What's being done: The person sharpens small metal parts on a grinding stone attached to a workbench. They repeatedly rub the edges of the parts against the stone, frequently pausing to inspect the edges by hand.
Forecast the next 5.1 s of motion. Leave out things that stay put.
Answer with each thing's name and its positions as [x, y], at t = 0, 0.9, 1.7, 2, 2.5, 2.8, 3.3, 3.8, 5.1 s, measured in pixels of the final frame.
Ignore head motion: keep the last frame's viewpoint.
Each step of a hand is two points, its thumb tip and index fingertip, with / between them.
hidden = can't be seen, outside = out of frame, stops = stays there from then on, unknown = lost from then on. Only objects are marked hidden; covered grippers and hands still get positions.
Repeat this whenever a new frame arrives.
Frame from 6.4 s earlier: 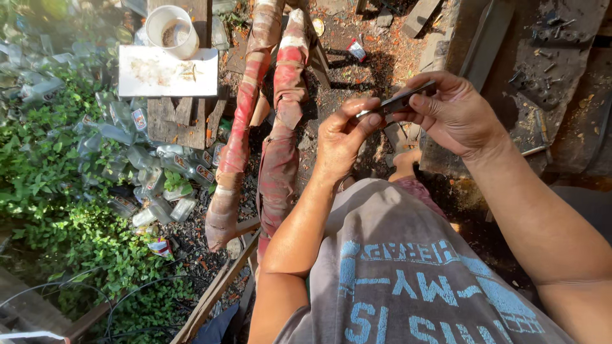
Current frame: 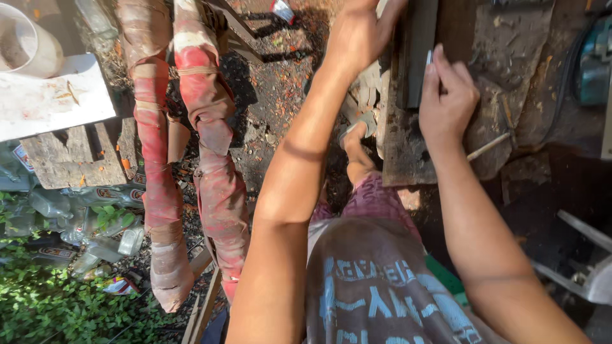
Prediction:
flat slotted metal planer blade: [429, 59] [420, 64] [423, 34] [425, 23] [426, 63] [428, 62] [435, 7] [432, 28] [432, 14]
right hand: [434, 60]/[434, 45] [428, 61]/[426, 44] [430, 31]/[431, 43] [432, 31]/[425, 37] [432, 60]/[427, 52] [434, 55]/[428, 45] [441, 32]/[440, 34] [439, 41]/[436, 33] [440, 30]/[433, 31]

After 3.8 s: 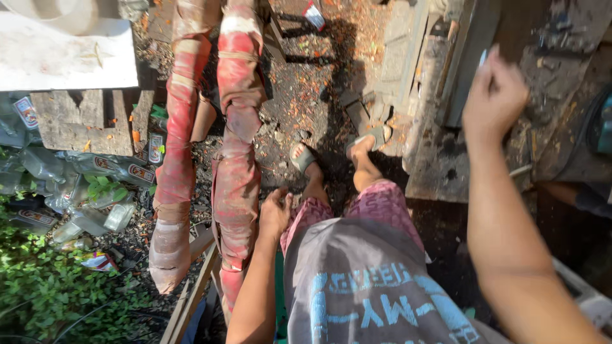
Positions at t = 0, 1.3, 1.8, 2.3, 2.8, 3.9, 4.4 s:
flat slotted metal planer blade: [483, 58] [486, 45] [479, 84] [482, 121] [486, 177] [503, 175] [496, 144]
left hand: [289, 196]/[285, 190] [292, 205]/[288, 200] [296, 192]/[292, 184] [301, 200]/[296, 191] [422, 210]/[424, 179] [458, 193]/[467, 168] [478, 192]/[493, 176]
right hand: [487, 72]/[486, 64] [490, 62]/[482, 62] [487, 82]/[485, 69] [497, 35]/[498, 52] [508, 165]/[521, 148] [543, 179]/[543, 161] [515, 128]/[495, 113]

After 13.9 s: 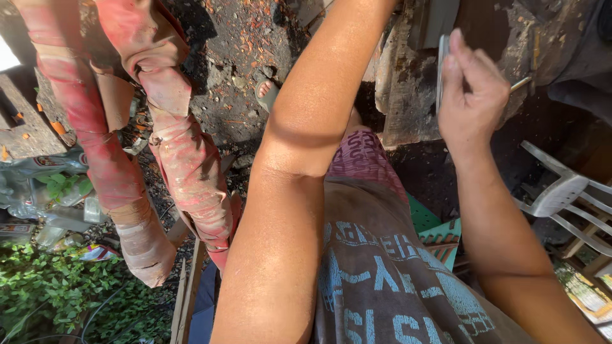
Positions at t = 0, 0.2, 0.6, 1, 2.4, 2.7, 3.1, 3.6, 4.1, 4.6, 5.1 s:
flat slotted metal planer blade: [442, 72] [474, 125] [450, 162] [432, 155] outside outside outside outside outside outside outside
right hand: [457, 62]/[457, 42] [481, 102]/[460, 96] [489, 144]/[445, 162] [481, 199]/[448, 173] unknown

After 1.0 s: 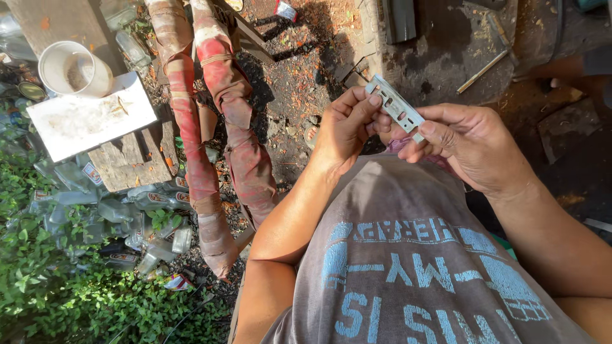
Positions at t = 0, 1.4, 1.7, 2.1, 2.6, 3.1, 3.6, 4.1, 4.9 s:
flat slotted metal planer blade: [395, 108] [344, 32] outside outside [359, 1] [356, 9] [360, 2] outside outside
left hand: [372, 98]/[379, 99] [357, 46]/[353, 49] [382, 8]/[361, 11] [373, 13]/[353, 0] [364, 21]/outside [363, 27]/outside [363, 18]/outside [369, 19]/outside [367, 2]/outside

